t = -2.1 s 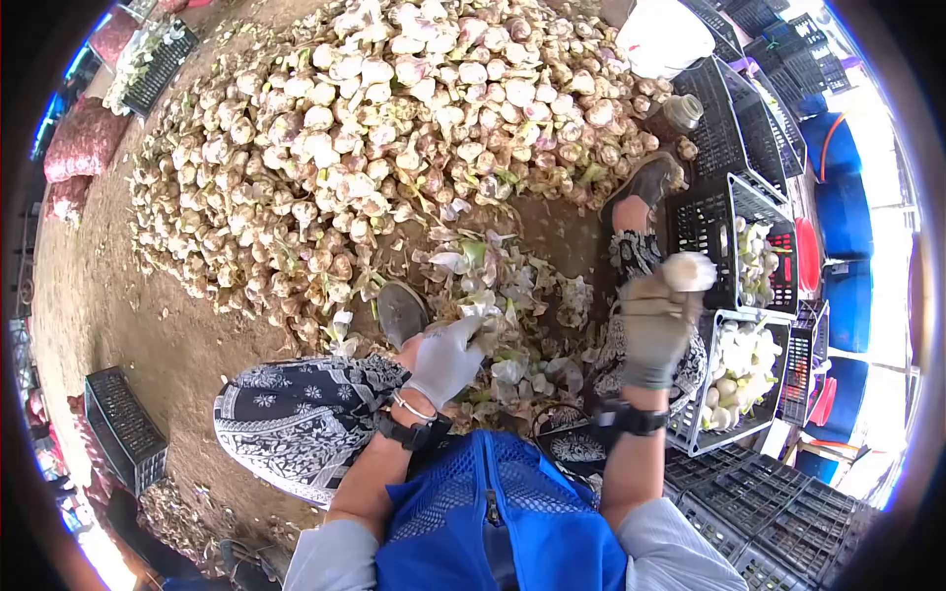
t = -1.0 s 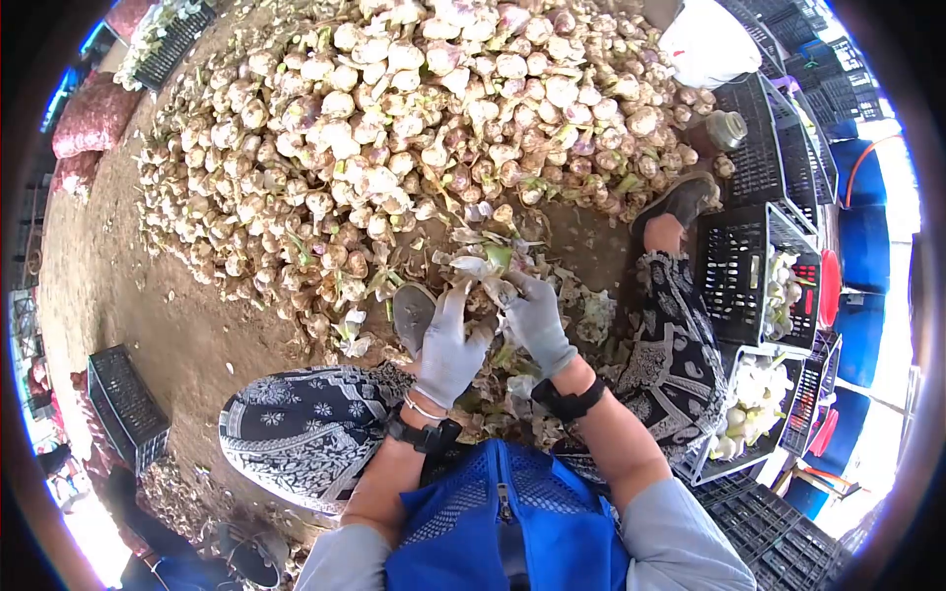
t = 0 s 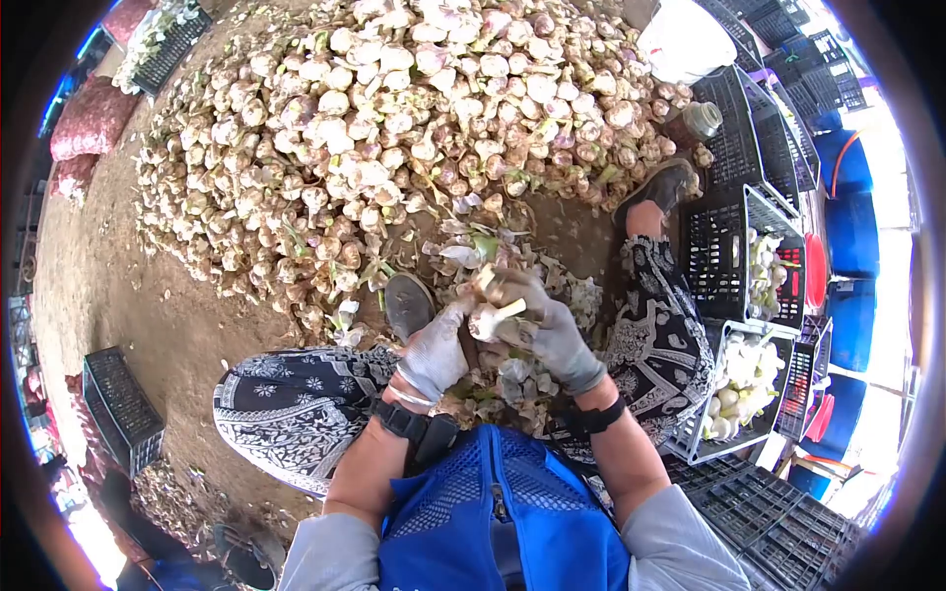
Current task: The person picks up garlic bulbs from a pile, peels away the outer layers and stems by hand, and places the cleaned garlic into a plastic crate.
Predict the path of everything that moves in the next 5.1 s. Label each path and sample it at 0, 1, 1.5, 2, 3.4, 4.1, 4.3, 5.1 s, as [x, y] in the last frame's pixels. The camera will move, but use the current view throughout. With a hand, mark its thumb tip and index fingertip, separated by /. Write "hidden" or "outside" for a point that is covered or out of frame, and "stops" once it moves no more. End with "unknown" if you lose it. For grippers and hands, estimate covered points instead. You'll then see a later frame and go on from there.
garlic bulb with pale stem: [485, 321] [530, 315] hidden hidden hidden hidden hidden hidden
small garlic bulb with stem: [492, 202] [492, 202] [492, 202] [491, 202] [469, 318] [488, 326] [495, 332] [538, 319]
left hand: [469, 296]/[494, 293] [503, 332]/[499, 325] [507, 333]/[492, 314] [474, 300]/[461, 288] [453, 295]/[480, 316] [470, 310]/[483, 313] [467, 297]/[472, 308] [514, 341]/[512, 327]
right hand: [501, 335]/[495, 294] [551, 307]/[550, 303] [723, 313]/[716, 303] [497, 218]/[505, 210] [491, 318]/[489, 299] [514, 320]/[505, 301] [515, 318]/[505, 314] [556, 294]/[548, 292]

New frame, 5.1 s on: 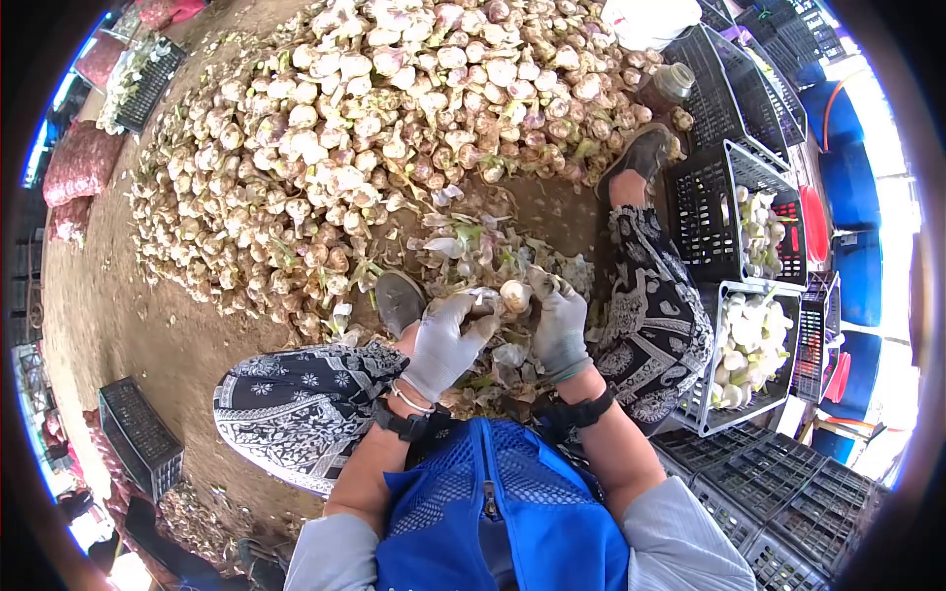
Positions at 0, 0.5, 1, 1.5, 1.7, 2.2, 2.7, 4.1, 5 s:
small garlic bulb with stem: [513, 297] [503, 295] [671, 245] hidden hidden hidden hidden hidden hidden
garlic bulb with green stem: hidden hidden hidden [490, 161] [471, 181] [451, 276] [453, 292] [464, 317] [491, 303]
left hand: [492, 322]/[489, 307] [485, 316]/[491, 313] [469, 313]/[463, 313] [463, 285]/[455, 283] [460, 275]/[444, 255] [462, 291]/[434, 251] [455, 287]/[458, 273] [430, 307]/[468, 305] [451, 302]/[448, 286]
right hand: [533, 271]/[525, 270] [520, 277]/[518, 271] [682, 249]/[665, 241] [491, 168]/[503, 142] [487, 188]/[485, 178] [471, 255]/[473, 270] [481, 280]/[472, 279] [512, 309]/[493, 279] [520, 277]/[498, 276]

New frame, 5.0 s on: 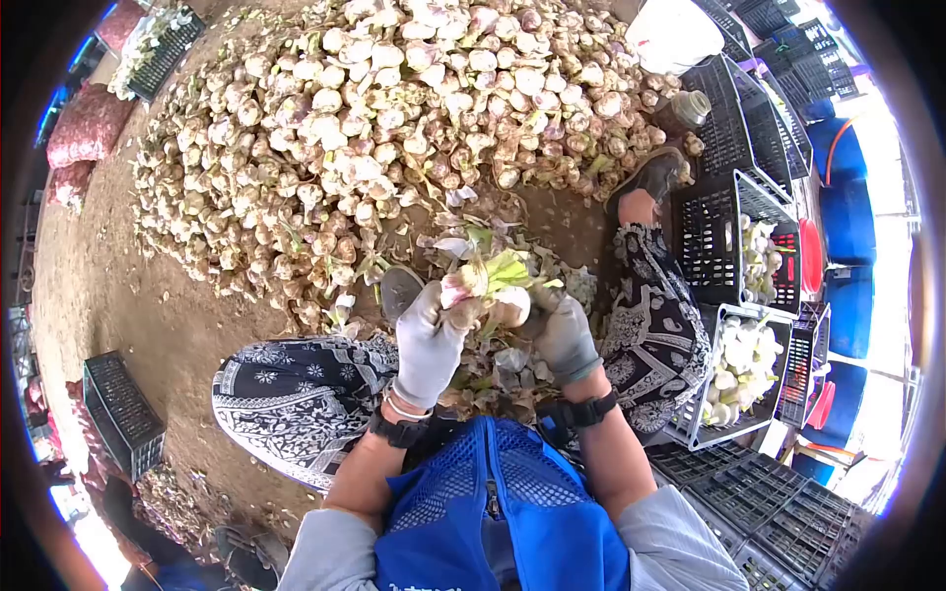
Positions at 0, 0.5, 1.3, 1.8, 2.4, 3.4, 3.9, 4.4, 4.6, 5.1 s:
garlic bulb with green stem: [510, 306] [550, 298] hidden hidden hidden hidden hidden hidden hidden hidden
purple-tinged garlic bulb: hidden hidden hidden hidden [442, 241] [456, 274] [471, 284] [465, 293] [456, 289] [471, 292]
left hand: [476, 302]/[472, 286] [509, 326]/[485, 310] [513, 318]/[516, 315] [476, 282]/[468, 269] [465, 280]/[453, 262] [464, 291]/[444, 261] [487, 294]/[473, 261] [443, 273]/[468, 273] [428, 268]/[465, 286] [473, 294]/[473, 272]
right hand: [538, 284]/[515, 280] [584, 277]/[571, 275] [742, 342]/[744, 335] [497, 161]/[491, 135] [499, 230]/[490, 217] [459, 263]/[463, 259] [493, 279]/[491, 270] [502, 302]/[485, 281] [517, 298]/[504, 273] [494, 287]/[490, 271]

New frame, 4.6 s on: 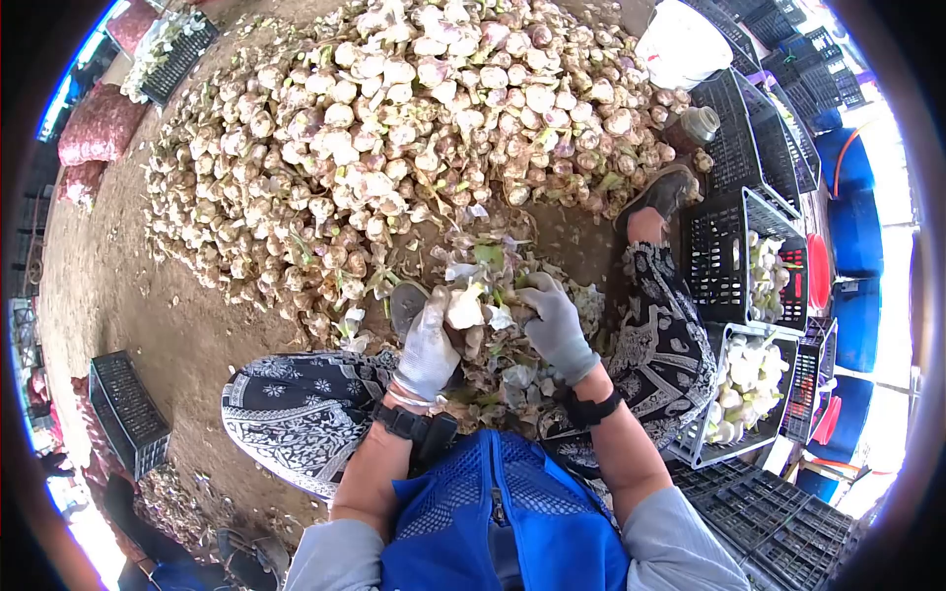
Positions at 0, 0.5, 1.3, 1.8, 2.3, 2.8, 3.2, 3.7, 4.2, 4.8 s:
purple-tinged garlic bulb: [464, 309] [478, 313] [475, 319] [494, 313] [543, 295] [513, 316] [512, 326] [547, 308] [536, 317] [538, 322]
left hand: [437, 288]/[473, 306] [481, 316]/[481, 292] [445, 294]/[492, 329] [513, 331]/[488, 286] [502, 349]/[498, 339] [477, 316]/[485, 300] [477, 330]/[497, 306] [514, 356]/[498, 350] [505, 343]/[496, 338] [502, 330]/[494, 337]
right hand: [524, 318]/[511, 294] [501, 308]/[498, 292] [515, 323]/[508, 301] [522, 322]/[517, 295] [568, 299]/[562, 285] [539, 327]/[541, 305] [537, 321]/[535, 303] [574, 300]/[566, 289] [556, 301]/[555, 298] [555, 314]/[569, 315]

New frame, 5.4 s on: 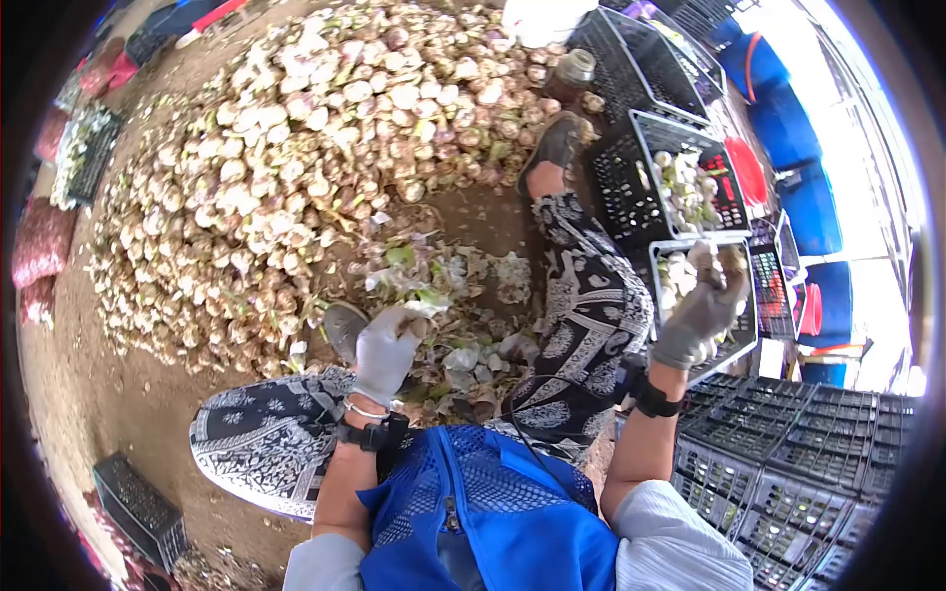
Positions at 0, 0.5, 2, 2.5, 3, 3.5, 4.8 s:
garlic bulb with green stem: hidden hidden hidden [364, 272] [365, 292] [396, 327] [411, 306]
left hand: [417, 325]/[416, 313] [399, 319]/[400, 302] [371, 303]/[370, 293] [360, 286]/[337, 266] [366, 292]/[359, 269] [372, 311]/[405, 321] [390, 327]/[394, 297]
right hand: [706, 256]/[724, 250] [429, 342]/[429, 281] [368, 207]/[357, 191] [367, 242]/[368, 244] [392, 278]/[384, 268] [417, 296]/[382, 281] [428, 302]/[421, 284]

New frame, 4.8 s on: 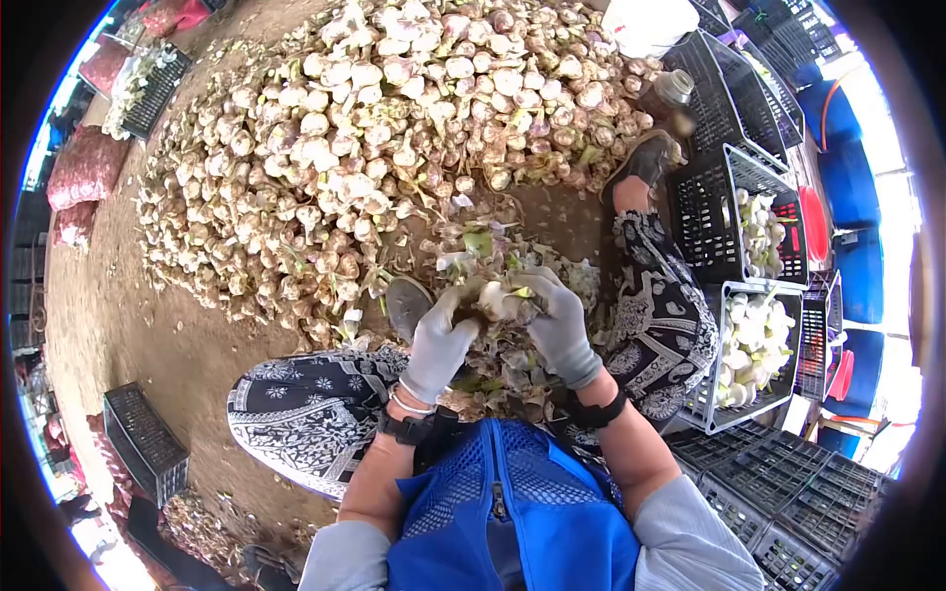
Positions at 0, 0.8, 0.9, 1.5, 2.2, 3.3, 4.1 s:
garlic bulb with green stem: [498, 301] [527, 293] [641, 239] hidden hidden hidden hidden
large garlic bulb: hidden hidden hidden hidden [460, 282] [484, 333] [577, 290]
left hand: [471, 318]/[480, 289] [500, 326]/[498, 320] [489, 323]/[493, 316] [476, 290]/[469, 276] [472, 290]/[448, 250] [459, 298]/[503, 313] [461, 307]/[445, 293]
right hand: [516, 301]/[513, 281] [564, 273]/[550, 273] [670, 241]/[655, 235] [553, 170]/[563, 146] [479, 266]/[470, 251] [514, 297]/[502, 258] [608, 280]/[584, 273]

